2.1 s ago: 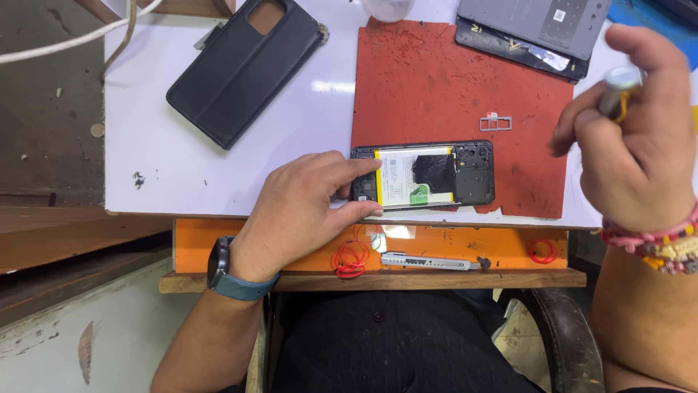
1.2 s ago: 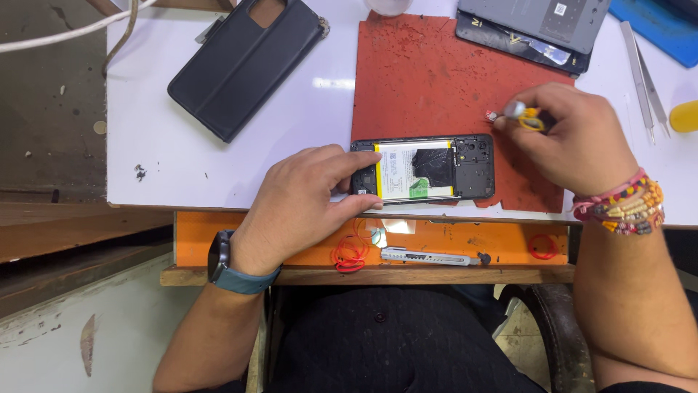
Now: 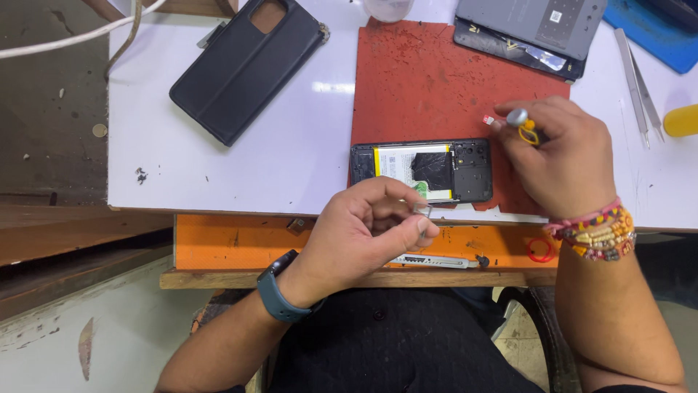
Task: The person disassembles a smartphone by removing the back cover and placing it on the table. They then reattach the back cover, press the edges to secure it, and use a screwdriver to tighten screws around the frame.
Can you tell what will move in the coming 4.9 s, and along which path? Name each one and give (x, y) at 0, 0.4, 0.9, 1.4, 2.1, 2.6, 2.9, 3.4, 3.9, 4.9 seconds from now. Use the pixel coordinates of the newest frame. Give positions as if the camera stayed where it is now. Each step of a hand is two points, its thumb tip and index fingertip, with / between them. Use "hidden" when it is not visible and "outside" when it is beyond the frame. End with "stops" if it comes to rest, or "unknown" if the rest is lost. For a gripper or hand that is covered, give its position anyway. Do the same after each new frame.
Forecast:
opened smartphone with exposed battery: (421, 172) (421, 172) (421, 172) (421, 172) (421, 172) (421, 172) (421, 172) (421, 172) (421, 172) (438, 170)
silver screwdriver with yellow band: (523, 124) (505, 122) (523, 112) (512, 115) (503, 199) (483, 204) (484, 209) (473, 267) (525, 258) (587, 228)
small metal SIM tray: (423, 216) (428, 215) (426, 215) (429, 226) (427, 215) (427, 226) (429, 230) (433, 259) (483, 238) (541, 200)
tiny red and white SIM card: (489, 120) (488, 119) (487, 117) (471, 157) (450, 212) hidden hidden hidden hidden hidden
left hand: (419, 225)/(423, 205) (424, 230)/(430, 206) (424, 232)/(436, 194) (426, 247)/(439, 205) (427, 235)/(439, 190) (430, 236)/(444, 200) (434, 242)/(448, 209) (428, 273)/(433, 248) (435, 243)/(438, 208) (436, 184)/(433, 164)
right hand: (494, 127)/(498, 115) (487, 123)/(486, 120) (503, 117)/(493, 107) (490, 123)/(505, 113) (467, 212)/(462, 207) (454, 209)/(455, 202) (453, 213)/(460, 204) (452, 269)/(444, 249) (497, 257)/(487, 225) (533, 210)/(564, 194)

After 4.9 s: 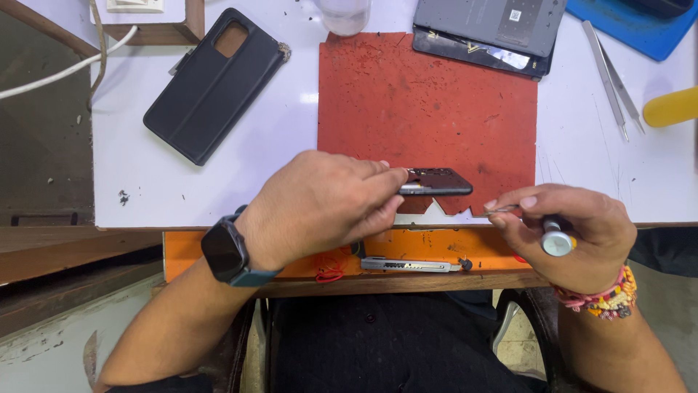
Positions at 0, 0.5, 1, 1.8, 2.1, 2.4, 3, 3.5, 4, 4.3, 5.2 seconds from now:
opened smartphone with exposed battery: (401, 182) (404, 176) (404, 176) (406, 175) (405, 178) (405, 177) (403, 178) (404, 177) (402, 180) (401, 181) (378, 194)
silver screwdriver with yellow band: (554, 235) (518, 205) (512, 206) (502, 219) (484, 221) (480, 219) (481, 219) (493, 214) (485, 221) (482, 218) (493, 232)
small metal SIM tray: (502, 210) (468, 175) (460, 175) hidden hidden hidden hidden hidden hidden hidden hidden
left hand: (398, 198)/(396, 177) (395, 186)/(377, 188) (392, 185)/(375, 192) (394, 186)/(377, 189) (393, 187)/(378, 188) (394, 187)/(378, 189) (394, 184)/(378, 190) (395, 185)/(379, 189) (395, 187)/(381, 190) (396, 189)/(394, 177) (327, 214)/(344, 182)
right hand: (502, 217)/(529, 200) (464, 182)/(488, 170) (461, 182)/(477, 169) (466, 197)/(467, 176) (454, 202)/(460, 181) (450, 198)/(458, 180) (449, 197)/(461, 179) (453, 188)/(476, 177) (455, 194)/(467, 179) (454, 195)/(467, 182) (467, 208)/(464, 189)

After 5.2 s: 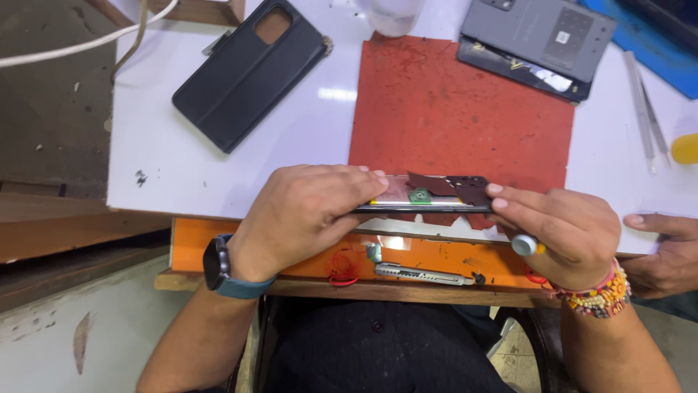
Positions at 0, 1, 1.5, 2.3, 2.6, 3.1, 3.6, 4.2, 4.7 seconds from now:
opened smartphone with exposed battery: (422, 195) (435, 181) stops
silver screwdriver with yellow band: (526, 245) (581, 258) (440, 271) (422, 272) (417, 267) (419, 271) (420, 258) (423, 271) (418, 266)
left hand: (362, 211)/(386, 181) (385, 226)/(360, 126) (390, 230)/(380, 133) (386, 229)/(369, 127) (386, 226)/(375, 131) (385, 227)/(378, 137) (385, 226)/(375, 129) (388, 229)/(376, 133) (390, 227)/(379, 133)
right hand: (500, 218)/(500, 199) (668, 237)/(589, 239) (406, 249)/(419, 246) (385, 238)/(401, 240) (382, 235)/(397, 236) (378, 229)/(393, 229) (384, 228)/(400, 228) (383, 239)/(399, 239) (384, 234)/(399, 237)

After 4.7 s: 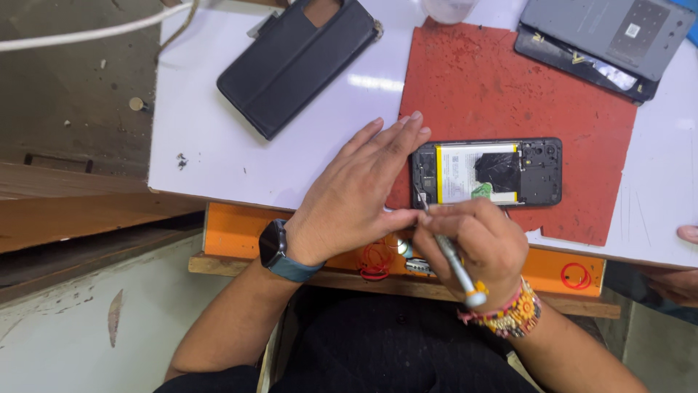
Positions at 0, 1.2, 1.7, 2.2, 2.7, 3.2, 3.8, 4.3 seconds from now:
silver screwdriver with yellow band: (453, 259) (452, 277) (445, 260) (445, 251) (446, 250) (446, 221) (568, 199) (625, 166)
left hand: (422, 217)/(420, 118) (425, 221)/(421, 121) (421, 217)/(424, 121) (416, 212)/(422, 124) (415, 209)/(420, 123) (423, 210)/(411, 93) (429, 212)/(427, 122) (422, 195)/(424, 105)
right hand: (417, 224)/(434, 227) (415, 234)/(433, 238) (414, 228)/(429, 229) (410, 215)/(427, 215) (411, 209)/(425, 213) (412, 185)/(427, 186) (526, 159)/(537, 163) (576, 138)/(587, 129)

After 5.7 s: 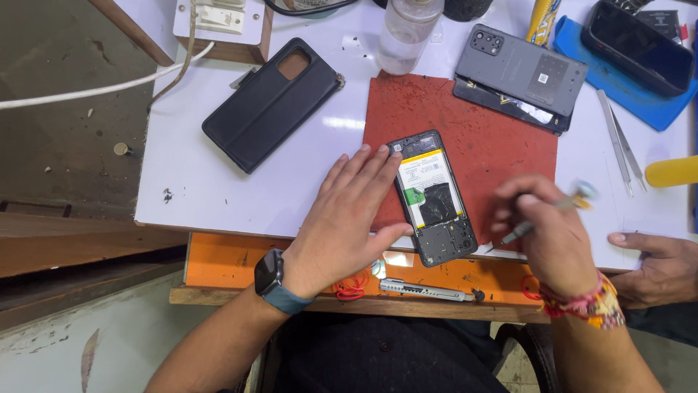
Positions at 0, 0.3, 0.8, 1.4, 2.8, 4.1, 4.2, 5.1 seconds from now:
silver screwdriver with yellow band: (545, 216) (549, 244) (524, 254) (499, 233) (510, 151) (498, 137) stops
metal tweezers: (619, 140) (619, 140) (619, 140) (619, 140) (619, 140) (516, 234) (511, 232) (499, 202)
left hand: (410, 231)/(394, 156) (430, 261)/(430, 185) (433, 263)/(430, 189) stops
right hand: (532, 200)/(506, 194) (530, 229)/(526, 231) (484, 231)/(500, 236) (471, 217)/(484, 218) (535, 153)/(550, 143) (483, 208)/(502, 216) (482, 210)/(500, 219) (467, 178)/(483, 186)

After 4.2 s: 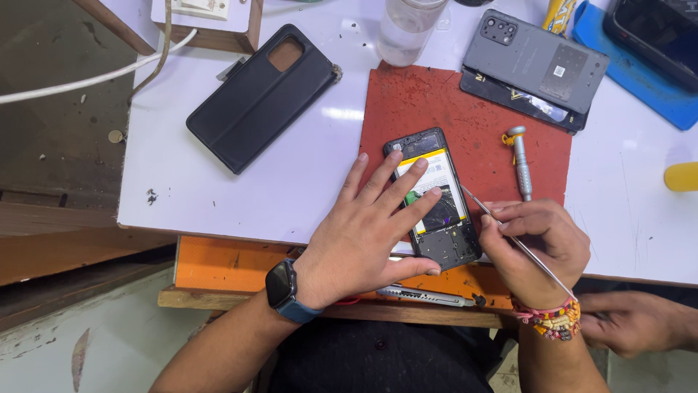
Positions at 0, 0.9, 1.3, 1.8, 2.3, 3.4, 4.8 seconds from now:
metal tweezers: (518, 241) (507, 211) (491, 200) (515, 208) (520, 194) (511, 191) (501, 179)
right hand: (487, 216)/(507, 228) (473, 184)/(489, 193) (463, 173)/(480, 182) (476, 178)/(491, 186) (484, 165)/(500, 174) (480, 161)/(495, 172) (475, 154)/(491, 160)

